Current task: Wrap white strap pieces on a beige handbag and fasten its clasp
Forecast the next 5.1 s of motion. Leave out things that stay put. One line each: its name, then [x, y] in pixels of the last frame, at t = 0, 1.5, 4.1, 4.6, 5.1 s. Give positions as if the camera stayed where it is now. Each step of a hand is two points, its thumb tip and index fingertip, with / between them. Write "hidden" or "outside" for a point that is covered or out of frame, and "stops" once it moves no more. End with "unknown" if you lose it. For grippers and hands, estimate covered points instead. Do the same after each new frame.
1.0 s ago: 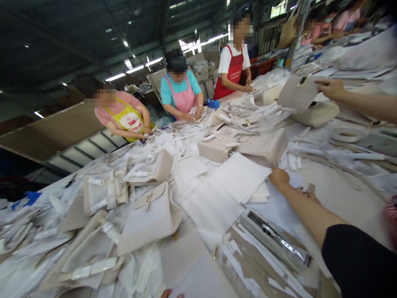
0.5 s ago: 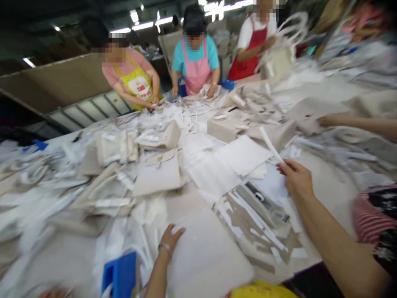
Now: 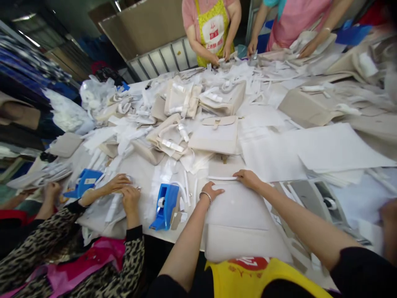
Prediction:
beige handbag with gold clasp: [239, 214] [240, 216] [245, 219] [245, 222] [249, 224]
left hand: [224, 192]/[215, 187] [225, 184]/[226, 184] unknown
right hand: [237, 179]/[232, 178] [239, 188]/[236, 185] [237, 192]/[236, 185] [237, 202]/[237, 195] [239, 203]/[239, 198]

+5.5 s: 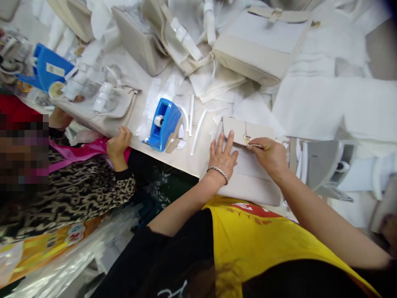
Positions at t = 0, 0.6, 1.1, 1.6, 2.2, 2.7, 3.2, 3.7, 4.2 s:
beige handbag with gold clasp: [248, 164] [241, 166] [236, 165] [246, 168] [248, 169] [326, 196] [358, 224] [304, 206] [272, 168]
left hand: [236, 163]/[239, 154] [234, 163]/[237, 157] [217, 150]/[216, 153] [234, 150]/[234, 149] [236, 153]/[243, 145] [269, 130]/[279, 125] [271, 129]/[288, 120] [254, 128]/[281, 93] [255, 122]/[273, 83]
right hand: [250, 147]/[248, 145] [241, 151]/[240, 150] [242, 154]/[239, 151] [250, 154]/[247, 148] [256, 155]/[252, 149] [356, 131]/[338, 121] outside/[374, 107] [342, 139]/[315, 112] [303, 140]/[291, 109]

